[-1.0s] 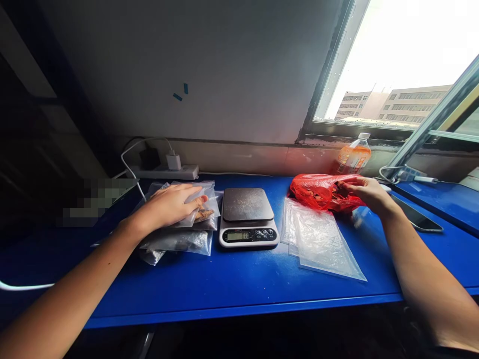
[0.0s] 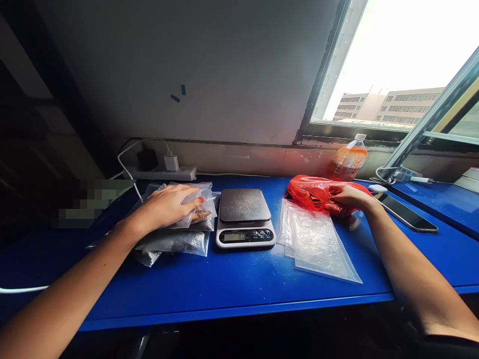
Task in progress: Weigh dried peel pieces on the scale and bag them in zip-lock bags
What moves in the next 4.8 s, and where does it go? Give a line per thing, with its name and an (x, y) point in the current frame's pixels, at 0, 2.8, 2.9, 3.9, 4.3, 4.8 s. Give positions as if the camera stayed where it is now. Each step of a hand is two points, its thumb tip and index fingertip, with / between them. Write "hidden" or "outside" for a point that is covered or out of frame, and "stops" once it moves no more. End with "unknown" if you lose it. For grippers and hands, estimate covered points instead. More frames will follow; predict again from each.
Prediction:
red plastic bag: (323, 194) hidden (326, 195) (333, 194) stops
pale dried peel piece: hidden hidden hidden (259, 199) (243, 205) (243, 205)

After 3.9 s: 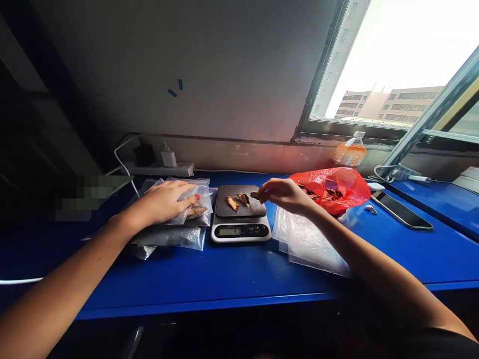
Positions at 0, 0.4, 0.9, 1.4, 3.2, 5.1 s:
pale dried peel piece: (255, 195) (239, 201) stops
right hand: (262, 198)/(260, 196) (256, 200)/(250, 200) (326, 170)/(317, 165) (334, 179)/(324, 178) (340, 189)/(341, 192) unknown

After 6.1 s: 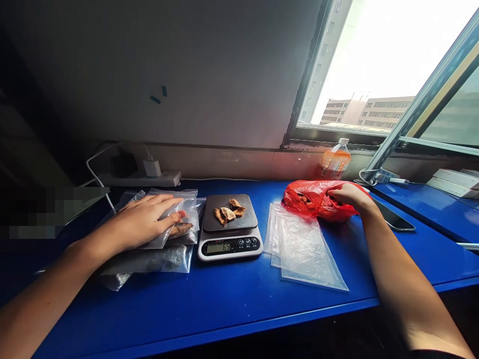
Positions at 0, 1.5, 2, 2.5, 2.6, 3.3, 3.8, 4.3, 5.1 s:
red plastic bag: (322, 199) hidden hidden (323, 202) (324, 202) (330, 205) stops
dark dried peel pieces: hidden hidden hidden hidden (327, 192) (253, 212) (245, 215) stops

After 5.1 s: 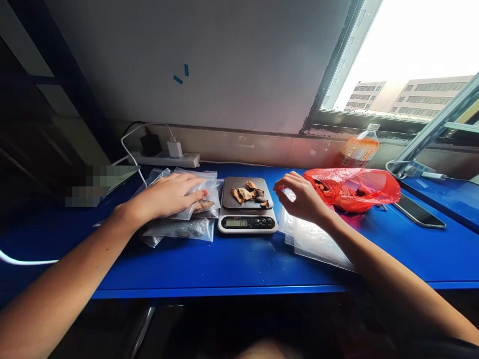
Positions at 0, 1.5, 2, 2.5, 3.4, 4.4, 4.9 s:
small dark dried peel piece: hidden hidden hidden (318, 186) (262, 191) stops

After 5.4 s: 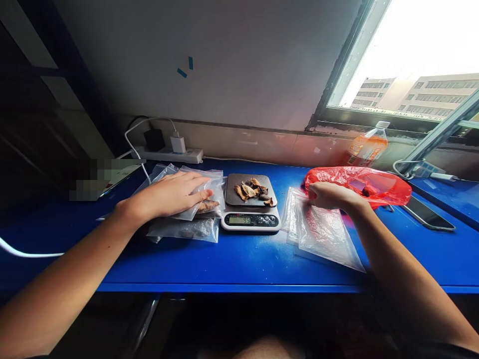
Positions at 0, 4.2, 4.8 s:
dark brown dried peel piece: hidden (352, 177) (270, 189)
right hand: (312, 204)/(314, 205) (351, 176)/(347, 178) (267, 185)/(266, 185)

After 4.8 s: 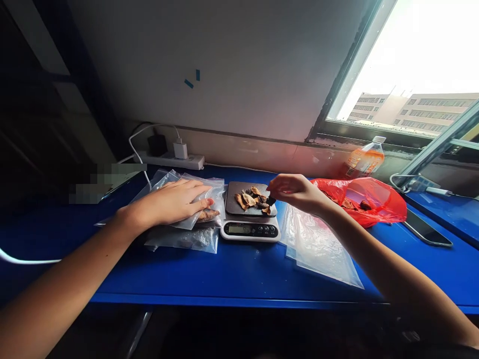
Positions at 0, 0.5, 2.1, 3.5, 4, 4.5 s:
left hand: (211, 200)/(211, 189) (212, 201)/(211, 192) (210, 200)/(211, 189) (226, 206)/(225, 196) (230, 213)/(222, 212) (226, 217)/(223, 209)
right hand: (269, 195)/(267, 194) (269, 171)/(263, 171) (305, 202)/(298, 205) unknown

